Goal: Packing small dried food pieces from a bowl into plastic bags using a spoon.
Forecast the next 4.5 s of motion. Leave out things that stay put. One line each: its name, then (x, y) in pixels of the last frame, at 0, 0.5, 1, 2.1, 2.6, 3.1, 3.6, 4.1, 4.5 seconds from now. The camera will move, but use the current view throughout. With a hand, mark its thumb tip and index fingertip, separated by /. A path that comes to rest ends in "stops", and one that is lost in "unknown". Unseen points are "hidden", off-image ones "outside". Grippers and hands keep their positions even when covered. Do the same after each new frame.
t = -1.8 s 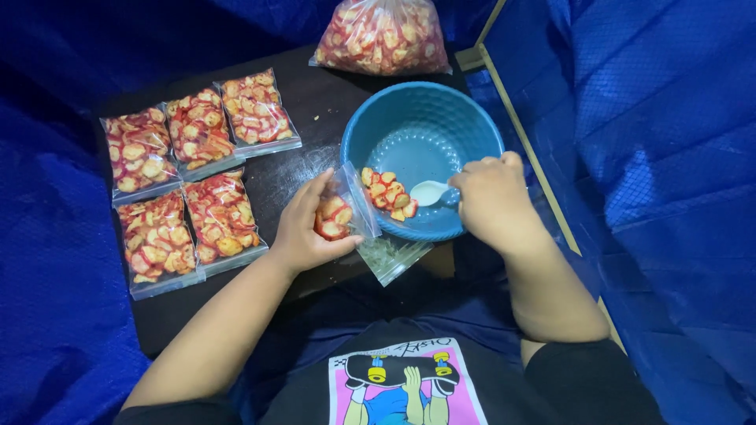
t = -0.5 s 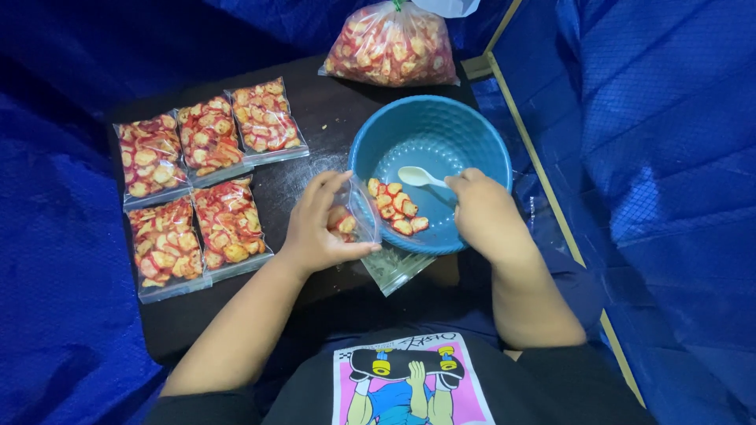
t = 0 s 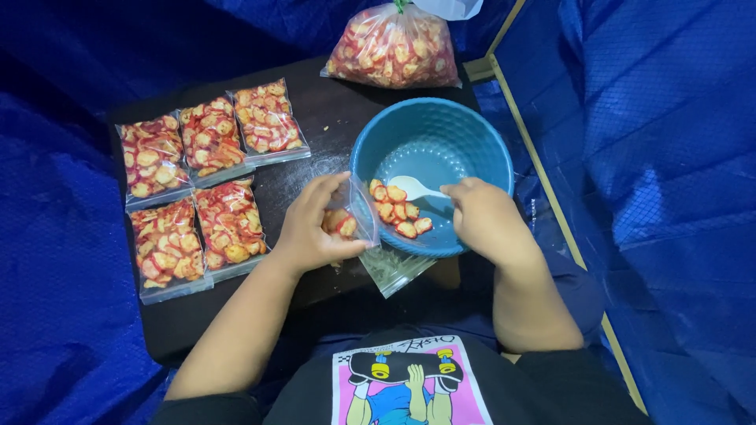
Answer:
white plastic spoon: (421, 191) (414, 204) (411, 211) (425, 185) (427, 199) (424, 203) (405, 197) stops
small clear zip bag of dried food: (348, 216) (347, 213) (349, 215) (348, 214) (350, 215) (345, 215) (358, 226) (372, 214) (359, 224)
left hand: (371, 247)/(349, 172) (371, 244)/(342, 171) (372, 245)/(348, 178) (371, 242)/(346, 176) (370, 239)/(345, 175) (364, 232)/(343, 172) (370, 217)/(333, 163) (383, 259)/(376, 225) (359, 265)/(351, 235)
right hand: (458, 200)/(445, 191) (455, 205)/(445, 203) (451, 213)/(443, 211) (470, 196)/(455, 188) (453, 208)/(447, 200) (438, 204)/(433, 193) (375, 297)/(376, 219) (392, 238)/(378, 219) (356, 285)/(356, 221)

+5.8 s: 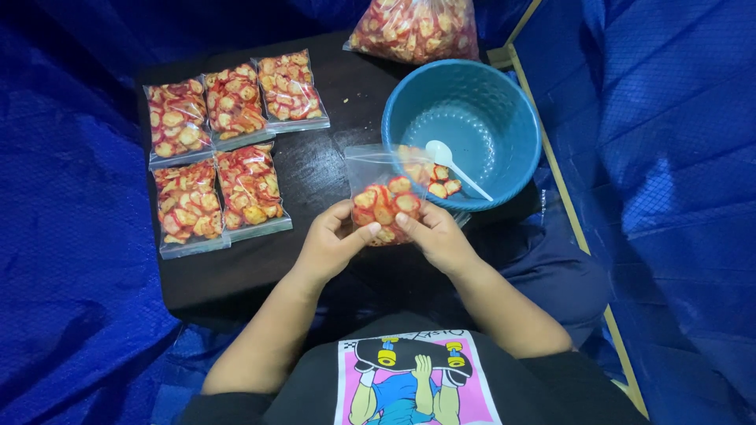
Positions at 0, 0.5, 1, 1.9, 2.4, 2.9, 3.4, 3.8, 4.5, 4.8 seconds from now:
small clear zip bag of dried food: (385, 201) (380, 207) (376, 207) (377, 207) (372, 188) (374, 190) (345, 196) (357, 206) (400, 228) (391, 220)
left hand: (383, 232)/(376, 215) (391, 241)/(380, 209) (359, 213)/(371, 214) (364, 211)/(365, 205) (379, 234)/(363, 191) (381, 241)/(359, 186) (365, 228)/(366, 193) (384, 263)/(382, 215) (384, 282)/(393, 238) (388, 263)/(389, 227)
right hand: (396, 216)/(389, 204) (389, 238)/(391, 193) (395, 231)/(389, 200) (387, 231)/(383, 203) (390, 235)/(393, 188) (386, 242)/(390, 192) (366, 264)/(369, 219) (392, 239)/(403, 189) (431, 200)/(430, 187) (412, 227)/(426, 178)

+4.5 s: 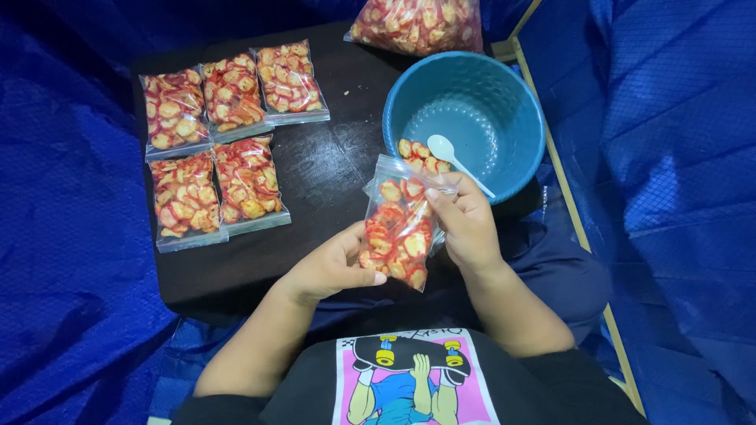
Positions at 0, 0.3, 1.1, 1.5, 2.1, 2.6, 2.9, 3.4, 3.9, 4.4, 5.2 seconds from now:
small clear zip bag of dried food: (400, 223) (392, 215) (377, 207) (386, 207) (385, 213) (375, 202) (371, 204) (383, 223) (388, 223) (384, 216) (373, 201)
left hand: (384, 278)/(393, 234) (388, 259)/(390, 223) (385, 246)/(379, 221) (386, 244)/(380, 213) (391, 249)/(380, 204) (383, 241)/(372, 214) (382, 256)/(368, 202) (378, 269)/(380, 223) (372, 266)/(376, 217) (371, 242)/(377, 207) (350, 230)/(343, 189)
right hand: (432, 195)/(431, 182) (412, 222)/(427, 173) (398, 235)/(415, 169) (389, 237)/(415, 174) (397, 228)/(412, 172) (396, 224)/(412, 167) (386, 240)/(408, 167) (408, 217)/(439, 152) (420, 202)/(424, 214) (411, 213)/(412, 217) (412, 211)/(414, 216)

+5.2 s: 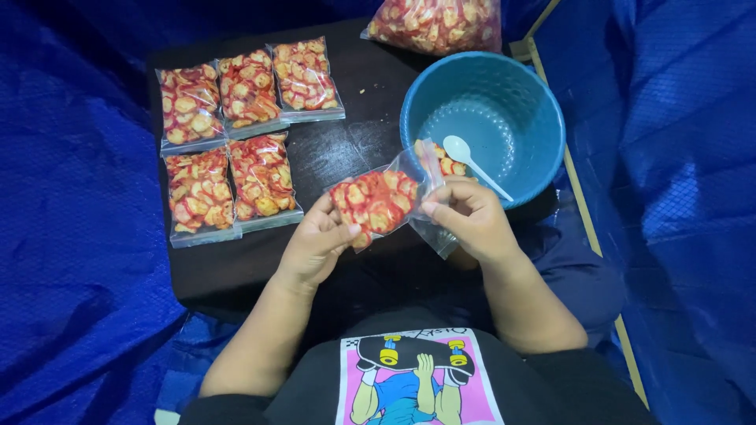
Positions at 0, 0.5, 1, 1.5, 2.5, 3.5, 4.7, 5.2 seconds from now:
white plastic spoon: (470, 162) (470, 162) (470, 162) (470, 162) (470, 162) (465, 160) (464, 156) (459, 150)
small clear zip bag of dried food: (383, 199) (374, 204) (378, 203) (375, 208) (406, 196) (372, 193) stops
left hand: (359, 228)/(353, 187) (365, 231)/(357, 192) (366, 231)/(350, 190) (368, 244)/(354, 187) (356, 222)/(310, 169) (396, 225)/(372, 149) (397, 228)/(372, 155) (396, 229)/(371, 156)
right hand: (422, 211)/(424, 217) (415, 212)/(414, 216) (415, 203)/(414, 213) (415, 212)/(417, 220) (409, 195)/(411, 210) (460, 174)/(466, 160) (488, 165)/(479, 162) (486, 161)/(475, 155)

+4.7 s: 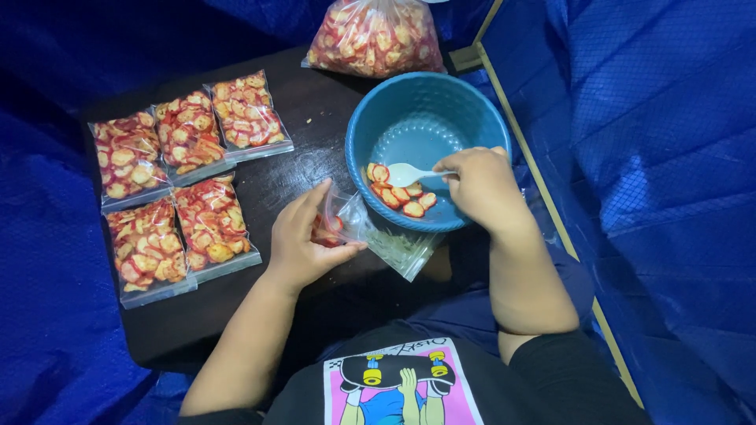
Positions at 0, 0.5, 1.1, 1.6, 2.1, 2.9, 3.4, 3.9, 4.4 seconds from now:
white plastic spoon: (416, 174) (410, 168) (386, 189) (416, 153) (401, 172) (388, 185) (355, 196) (353, 206) (421, 159)
right hand: (446, 176)/(438, 173) (443, 173)/(432, 168) (437, 195)/(420, 191) (456, 161)/(436, 156) (442, 175)/(421, 171) (437, 190)/(421, 184) (404, 204)/(390, 199) (397, 214)/(383, 205) (464, 169)/(446, 162)

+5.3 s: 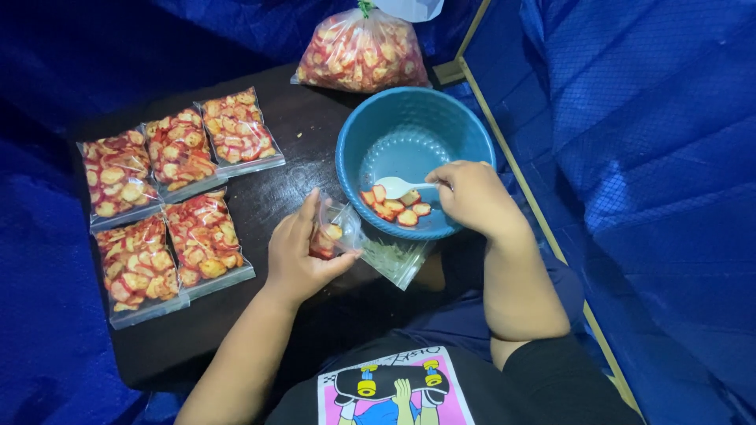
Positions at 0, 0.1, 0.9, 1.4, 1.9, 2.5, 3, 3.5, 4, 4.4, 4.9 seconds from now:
white plastic spoon: (405, 187) (405, 187) (364, 198) (411, 161) (395, 154) (392, 186) (386, 190) (368, 208) (424, 172) (418, 193) (407, 194)
right hand: (442, 185)/(430, 182) (442, 183)/(430, 182) (414, 201)/(397, 194) (457, 169)/(438, 162) (438, 166)/(416, 156) (439, 176)/(418, 176) (444, 183)/(418, 181) (416, 201)/(401, 207) (465, 169)/(450, 170) (458, 187)/(444, 189) (445, 188)/(433, 189)

